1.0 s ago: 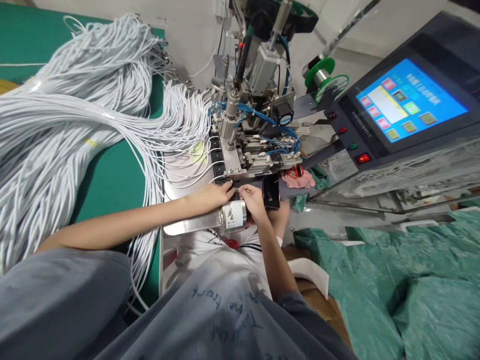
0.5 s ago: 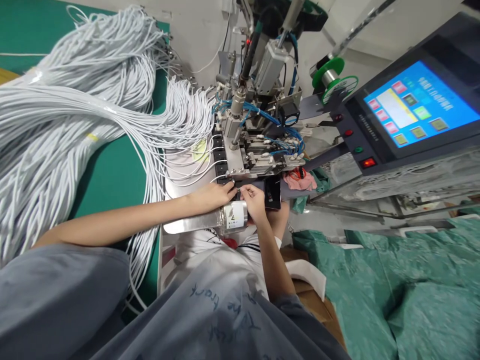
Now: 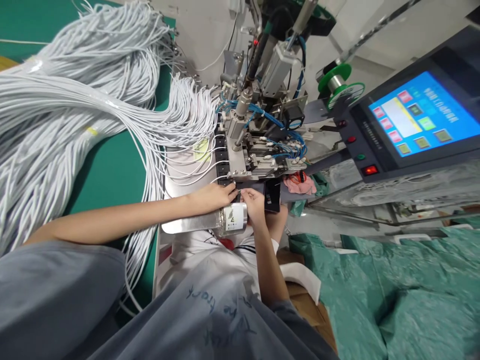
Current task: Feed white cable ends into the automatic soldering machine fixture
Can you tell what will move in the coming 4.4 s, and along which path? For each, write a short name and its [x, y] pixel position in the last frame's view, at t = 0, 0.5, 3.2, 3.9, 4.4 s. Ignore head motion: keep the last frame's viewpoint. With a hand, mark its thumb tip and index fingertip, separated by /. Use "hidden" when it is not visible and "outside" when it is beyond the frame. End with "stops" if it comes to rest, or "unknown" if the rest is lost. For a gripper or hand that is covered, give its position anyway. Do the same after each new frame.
white cable: [235, 191] [237, 193] [220, 177] stops
white cable: hidden hidden [234, 220] [247, 213] [245, 209]
left hand: [226, 195]/[236, 191] [225, 195]/[235, 191] [245, 232]/[242, 227] [250, 216]/[241, 225] [242, 211]/[245, 216]
right hand: [242, 190]/[241, 193] [244, 190]/[240, 188] [226, 229]/[229, 231] [252, 211]/[250, 211] [249, 210]/[244, 209]

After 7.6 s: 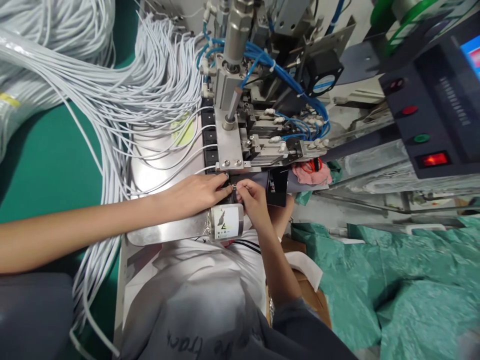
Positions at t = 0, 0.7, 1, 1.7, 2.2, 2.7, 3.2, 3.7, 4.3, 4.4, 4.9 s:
white cable: [232, 187] [230, 186] [223, 188] hidden hidden [208, 169] stops
white cable: hidden hidden hidden [119, 248] [227, 217] [236, 216] [235, 216] [235, 208] [232, 186] stops
left hand: [218, 193]/[228, 188] [214, 192]/[227, 187] [201, 193]/[201, 197] [195, 171]/[203, 173] [233, 233]/[242, 223] [235, 217]/[238, 223] [228, 224]/[234, 223] [220, 213]/[232, 210] [213, 191]/[225, 184] [213, 192]/[226, 184] [213, 193]/[230, 185]
right hand: [238, 184]/[236, 190] [234, 183]/[236, 190] [246, 179]/[245, 190] [112, 258]/[122, 267] [232, 224]/[232, 222] [245, 216]/[239, 214] [242, 218]/[239, 227] [239, 211]/[238, 226] [240, 187]/[238, 188] stops

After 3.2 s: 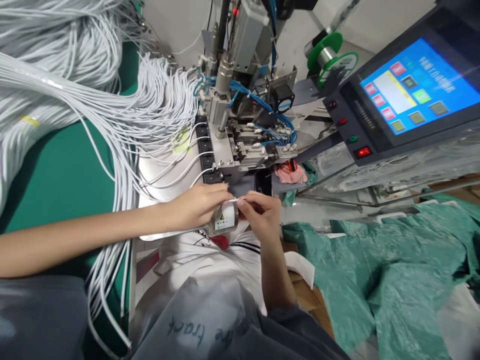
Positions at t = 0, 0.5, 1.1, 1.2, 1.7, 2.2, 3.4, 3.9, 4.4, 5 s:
white cable: [233, 200] [232, 195] [227, 184] [227, 183] [227, 184] [226, 185] hidden [207, 169] stops
white cable: hidden hidden hidden hidden hidden hidden [142, 241] [228, 189] stops
left hand: [229, 205]/[232, 207] [221, 199]/[230, 198] [212, 188]/[221, 183] [211, 189]/[221, 183] [212, 190]/[225, 183] [212, 189]/[224, 183] [205, 182]/[207, 185] [226, 188]/[228, 194] stops
right hand: [238, 199]/[237, 208] [236, 195]/[236, 208] [233, 183]/[232, 185] [232, 183]/[232, 186] [230, 183]/[230, 187] [228, 180]/[230, 186] [145, 243]/[147, 252] [232, 189]/[235, 184] [233, 185]/[229, 187] [234, 184]/[231, 196]

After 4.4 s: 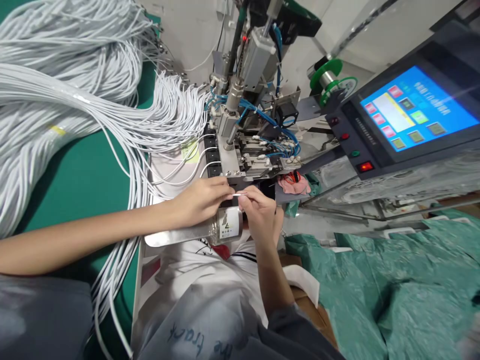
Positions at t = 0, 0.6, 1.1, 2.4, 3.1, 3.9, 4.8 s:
white cable: [235, 195] [235, 197] [234, 197] [232, 194] [226, 194] [215, 179] [215, 179]
bundle of white cables: [174, 115] [174, 115] [174, 115] [174, 115] [174, 115] [177, 112] [167, 97]
left hand: [229, 197]/[234, 199] [230, 199]/[231, 202] [232, 199]/[233, 203] [219, 198]/[228, 195] [208, 198]/[206, 203] [183, 141]/[182, 121] [191, 108]/[198, 95]
right hand: [240, 195]/[235, 197] [240, 195]/[237, 206] [239, 193]/[237, 207] [236, 192]/[235, 194] [239, 187]/[241, 196] [166, 218]/[173, 233] [167, 218]/[177, 233]

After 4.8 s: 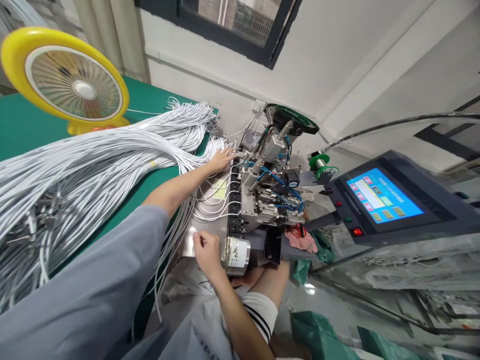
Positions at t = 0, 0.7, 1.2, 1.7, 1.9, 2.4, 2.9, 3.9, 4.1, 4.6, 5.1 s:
white cable: hidden hidden [194, 211] [217, 243] [246, 240] [253, 225] [248, 228] stops
left hand: [226, 163]/[232, 156] [229, 164]/[227, 161] [181, 206]/[170, 211] [192, 230]/[185, 235] [245, 241]/[252, 233] [248, 226]/[249, 226] [242, 229]/[245, 232] [241, 228]/[241, 230] [241, 228]/[241, 230] [234, 228]/[234, 229] [234, 228]/[244, 226]
right hand: [196, 233]/[199, 247] [195, 235]/[195, 249] [189, 221]/[190, 210] [215, 246]/[209, 241] [242, 249]/[236, 240] [252, 225]/[252, 223] [249, 230]/[245, 230] [248, 229]/[250, 242] [249, 227]/[250, 241] [248, 230]/[246, 231] [246, 229]/[245, 232]

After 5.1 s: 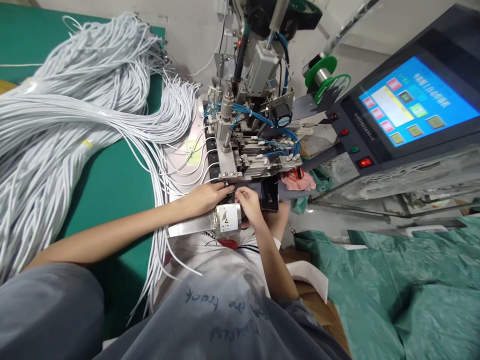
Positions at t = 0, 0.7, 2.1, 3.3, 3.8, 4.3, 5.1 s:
white cable: [233, 190] [232, 191] [226, 193] hidden [213, 181] stops
white cable: hidden hidden hidden [235, 207] [234, 197] [233, 197] [231, 193]
left hand: [220, 195]/[232, 188] [218, 196]/[231, 192] [209, 196]/[209, 198] [232, 212]/[241, 201] [229, 198]/[237, 197] [226, 199]/[234, 200] [228, 199]/[231, 199]
right hand: [235, 191]/[236, 194] [235, 190]/[235, 193] [243, 184]/[241, 193] [231, 213]/[229, 211] [235, 197]/[234, 196] [235, 196]/[233, 199] [235, 190]/[231, 195]

